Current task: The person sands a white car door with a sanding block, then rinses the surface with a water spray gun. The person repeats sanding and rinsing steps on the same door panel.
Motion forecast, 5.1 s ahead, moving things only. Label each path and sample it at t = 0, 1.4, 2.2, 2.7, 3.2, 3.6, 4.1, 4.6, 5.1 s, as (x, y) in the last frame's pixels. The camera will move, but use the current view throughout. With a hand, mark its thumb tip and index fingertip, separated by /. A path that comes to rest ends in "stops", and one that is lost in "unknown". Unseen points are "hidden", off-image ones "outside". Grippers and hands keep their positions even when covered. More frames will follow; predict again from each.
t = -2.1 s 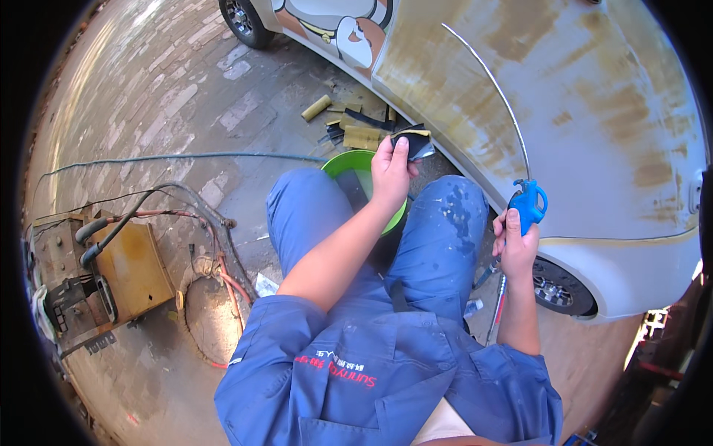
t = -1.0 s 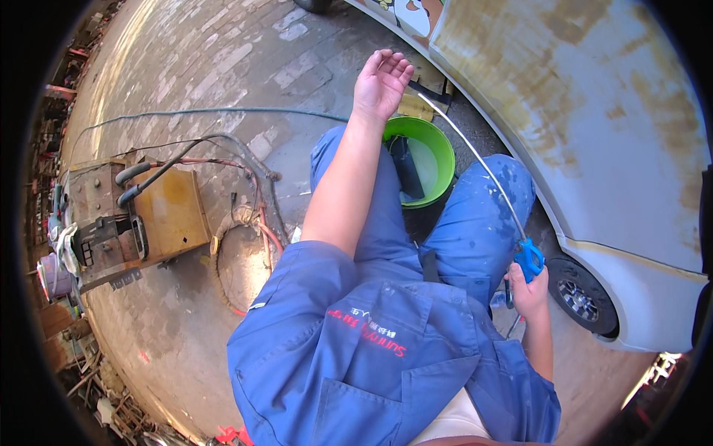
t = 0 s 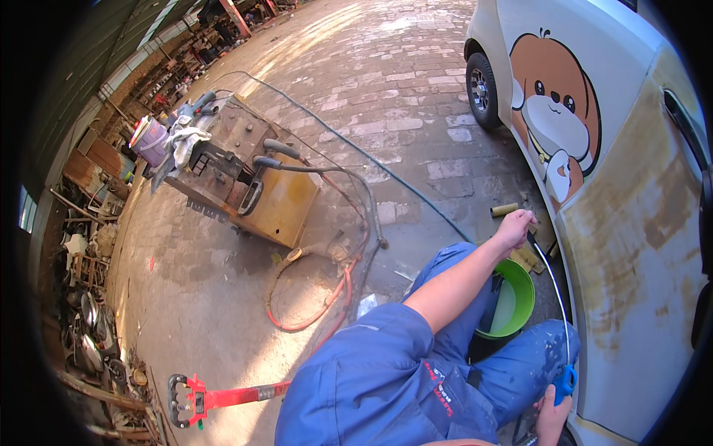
blue spray gun with long metal nozzle: (565, 381) (547, 384) (550, 382) (548, 381) (583, 366) (626, 292) (583, 263) (526, 230) (462, 199)
blue-green hose: (362, 153) (388, 164) (387, 164) (383, 161) (411, 181) (413, 206) (468, 271) (347, 238) (387, 172)
left hand: (529, 212)/(531, 224) (504, 199)/(514, 206) (476, 183)/(512, 189) (490, 194)/(514, 194) (553, 304)/(563, 271) (622, 331)/(625, 287) (601, 69)/(585, 47) (362, 11)/outside (478, 214)/(475, 195)
right hand: (545, 388)/(540, 399) (537, 386)/(530, 401) (532, 384)/(529, 400) (534, 384)/(529, 397) (572, 365)/(564, 365) (586, 327)/(618, 302) (585, 315)/(611, 299) (531, 311)/(541, 292) (524, 316)/(529, 299)

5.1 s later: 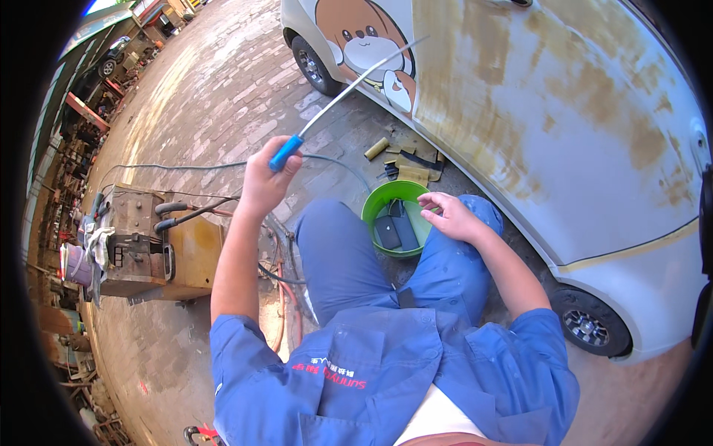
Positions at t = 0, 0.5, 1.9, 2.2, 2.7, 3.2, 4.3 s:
blue spray gun with long metal nozzle: (286, 152) (310, 114) (304, 95) (294, 99) (325, 156) (311, 155) (307, 162)
blue-green hose: (223, 166) (223, 139) (227, 103) (217, 109) (258, 118) stops
left hand: (302, 154)/(298, 143) (324, 105)/(317, 117) (315, 82)/(314, 95) (303, 87)/(306, 104) (339, 149)/(330, 154) (322, 146)/(317, 154) (314, 155)/(315, 163)
right hand: (423, 213)/(420, 199) (473, 76)/(463, 53) outside (464, 38)/outside (453, 74)/(435, 46) (436, 42)/(422, 9) (443, 88)/(425, 61)

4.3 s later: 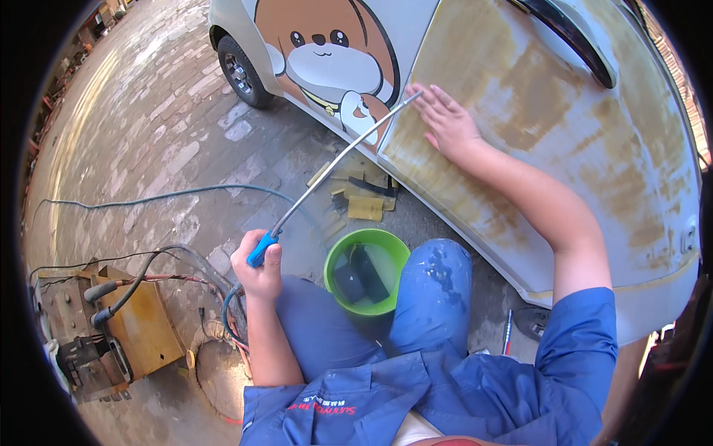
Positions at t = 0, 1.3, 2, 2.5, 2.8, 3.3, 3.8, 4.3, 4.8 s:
blue spray gun with long metal nozzle: (263, 248) (264, 240) (270, 250) (296, 272) (301, 277) (287, 252) (352, 245) (381, 252) (451, 259)
blue-green hose: (189, 191) (202, 194) (199, 200) (200, 223) (200, 229) (182, 268) (182, 321) (193, 335) (273, 384)
left hand: (274, 243)/(271, 241) (277, 233)/(270, 239) (281, 244)/(279, 240) (317, 270)/(305, 253) (323, 276)/(307, 259) (319, 245)/(310, 248) (413, 249)/(379, 253) (442, 254)/(401, 245) (502, 263)/(453, 258)
right hand: (428, 123)/(411, 88) (422, 115)/(415, 77) (460, 148)/(455, 105) (496, 134)/(505, 85) (501, 149)/(511, 104) (520, 153)/(540, 111) (515, 152)/(536, 110) (517, 152)/(537, 111) (556, 147)/(587, 112)

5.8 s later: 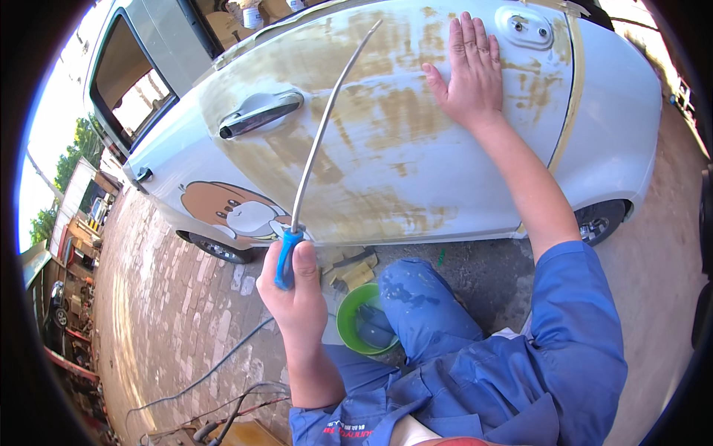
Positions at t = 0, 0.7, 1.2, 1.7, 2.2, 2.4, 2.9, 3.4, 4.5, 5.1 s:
blue spray gun with long metal nozzle: (289, 256) (342, 231) (366, 250) (394, 224) (409, 222) (411, 227) (425, 237) (416, 256) (367, 286) (390, 288)
blue-green hose: (223, 359) (257, 342) (266, 347) (288, 345) (296, 357) (296, 361) (298, 357) (291, 356) (301, 351) (310, 340)
left hand: (302, 244)/(308, 258) (370, 219)/(364, 225) (388, 236)/(376, 240) (423, 215)/(408, 222) (444, 215)/(424, 215) (444, 217)/(422, 215) (455, 229)/(432, 227) (444, 249)/(422, 246) (389, 275)/(375, 273) (413, 281)/(394, 278)
right hand: (425, 66)/(454, 20) (428, 88)/(439, 46) (450, 111)/(465, 66) (446, 111)/(461, 68) unknown

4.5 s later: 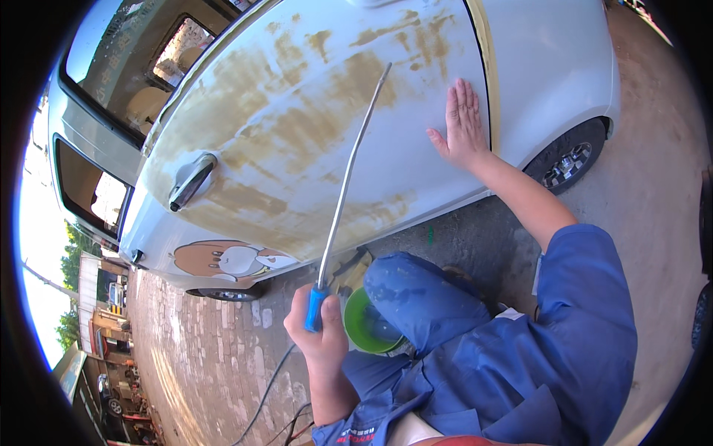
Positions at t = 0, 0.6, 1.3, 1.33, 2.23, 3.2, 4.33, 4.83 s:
blue spray gun with long metal nozzle: (316, 308) (344, 301) (295, 306) (295, 307) (343, 298) (353, 294) (266, 350) (257, 362)
blue-green hose: (273, 378) (280, 367) (264, 387) (264, 387) (271, 367) (271, 361) (242, 383) (232, 376)
left hand: (330, 293)/(325, 292) (362, 289)/(349, 289) (309, 296)/(305, 307) (311, 297)/(306, 308) (359, 296)/(347, 303) (365, 292)/(352, 298) (262, 344)/(280, 340) (251, 357)/(272, 354)
right hand: (428, 127)/(452, 85) (430, 141)/(455, 104) (463, 123)/(472, 89) (464, 122)/(472, 87) (478, 122)/(485, 92) (478, 142)/(487, 112) (342, 103)/(350, 49) (289, 104)/(278, 54)

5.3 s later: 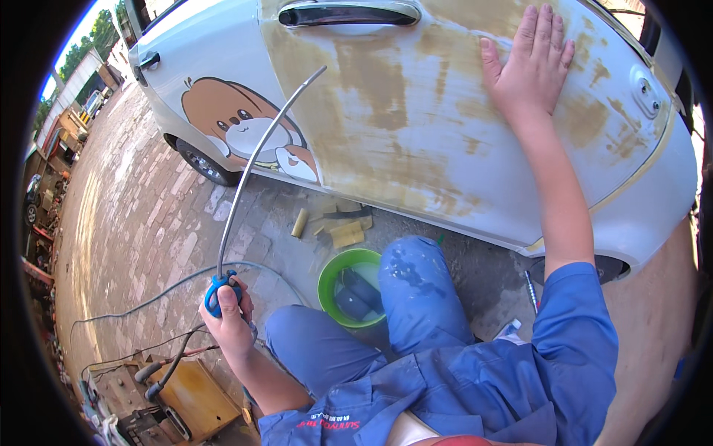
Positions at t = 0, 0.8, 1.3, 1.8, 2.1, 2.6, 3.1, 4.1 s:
blue spray gun with long metal nozzle: (221, 294) (260, 293) (270, 284) (275, 281) (275, 280) (286, 275) (279, 277) (268, 276)
blue-green hose: (178, 284) (200, 270) (224, 266) stops
left hand: (222, 285)/(242, 288) (269, 284)/(273, 295) (285, 281)/(279, 296) (288, 279)/(283, 294) (288, 277)/(283, 292) (301, 273)/(298, 279) (293, 274)/(290, 285) (280, 273)/(280, 288)
right hand: (489, 46)/(534, 13) (414, 161)/(395, 136) (448, 129)/(443, 90) (437, 200)/(412, 181) (428, 155)/(420, 118) (437, 189)/(421, 162) (436, 194)/(412, 178) (409, 217)/(388, 198)

